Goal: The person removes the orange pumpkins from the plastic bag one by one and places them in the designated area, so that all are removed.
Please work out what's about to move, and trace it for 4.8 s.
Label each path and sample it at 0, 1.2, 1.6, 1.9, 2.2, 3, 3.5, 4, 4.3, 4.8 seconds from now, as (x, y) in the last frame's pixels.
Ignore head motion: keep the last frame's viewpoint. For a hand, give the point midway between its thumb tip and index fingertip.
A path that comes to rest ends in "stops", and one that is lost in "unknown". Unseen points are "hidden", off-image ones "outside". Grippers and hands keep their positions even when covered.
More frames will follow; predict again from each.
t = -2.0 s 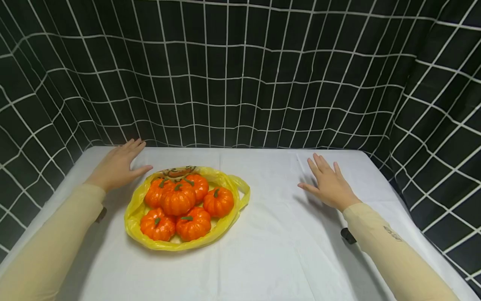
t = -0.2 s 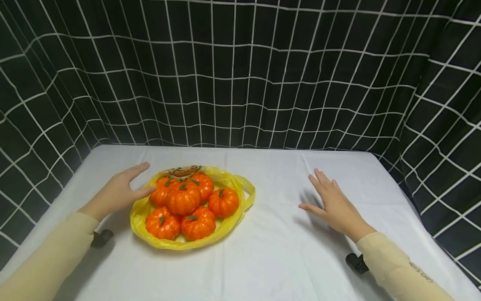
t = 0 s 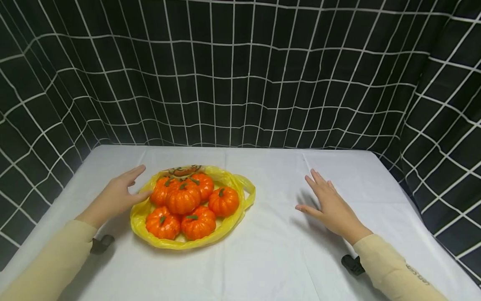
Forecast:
left hand: (169, 177) (166, 184) (166, 185) (167, 187) (167, 187) (164, 187) (163, 187) unknown
right hand: (306, 188) (293, 192) (286, 194) (282, 194) (275, 194) (253, 194) (243, 193) (236, 194) stops

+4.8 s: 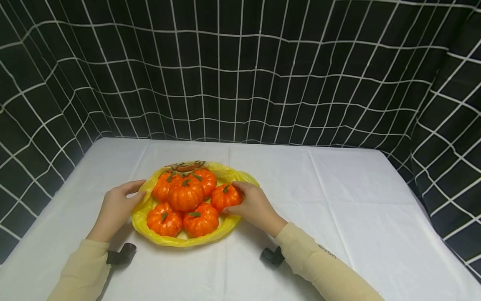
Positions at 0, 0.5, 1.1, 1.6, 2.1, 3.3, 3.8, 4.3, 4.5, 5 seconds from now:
small orange pumpkin: (226, 198) (231, 194) (247, 189) (264, 186) (279, 185) (292, 188) stops
right hand: (239, 192) (244, 189) (260, 185) (275, 183) (288, 181) (301, 182) stops

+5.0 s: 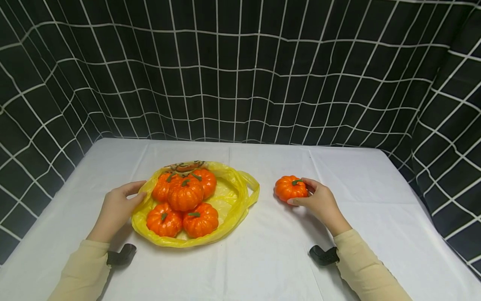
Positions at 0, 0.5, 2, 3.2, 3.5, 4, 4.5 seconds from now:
right hand: (300, 185) (303, 183) (266, 185) (217, 186) (210, 186) (204, 184) (203, 185)

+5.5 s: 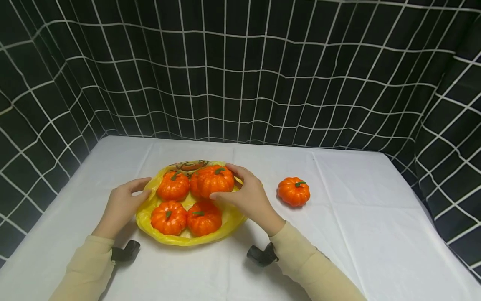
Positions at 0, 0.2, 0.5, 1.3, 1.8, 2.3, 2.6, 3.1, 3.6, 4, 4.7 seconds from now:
small orange pumpkin: (215, 182) (227, 182) (248, 182) (300, 185) (328, 183) (343, 184) (346, 186) (343, 188) (338, 190) (335, 193) (336, 195)
right hand: (231, 176) (241, 176) (261, 178) (311, 181) (337, 179) (351, 179) (354, 181) (350, 181) (345, 182) (342, 185) (343, 188)

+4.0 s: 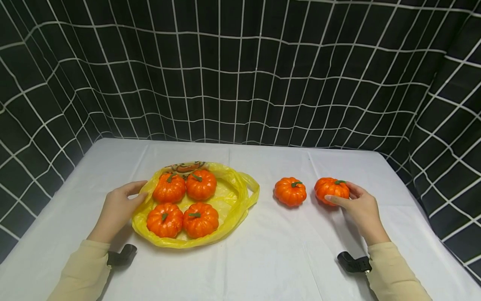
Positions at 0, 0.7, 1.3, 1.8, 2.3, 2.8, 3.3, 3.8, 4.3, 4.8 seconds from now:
right hand: (338, 184) (339, 187) (339, 189) (342, 184) (310, 182) (273, 191) (246, 197) (223, 205) (215, 209) (215, 210)

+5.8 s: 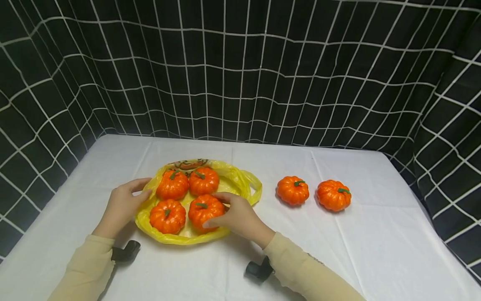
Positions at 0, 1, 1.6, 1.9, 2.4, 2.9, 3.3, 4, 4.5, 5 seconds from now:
small orange pumpkin: (207, 213) (249, 205) (289, 200) (310, 200) (343, 189) (374, 183) (385, 186) (384, 196) (384, 200) (383, 201)
right hand: (221, 203) (262, 196) (299, 192) (318, 192) (350, 182) (379, 177) (390, 180) (391, 188) (390, 191) (388, 193)

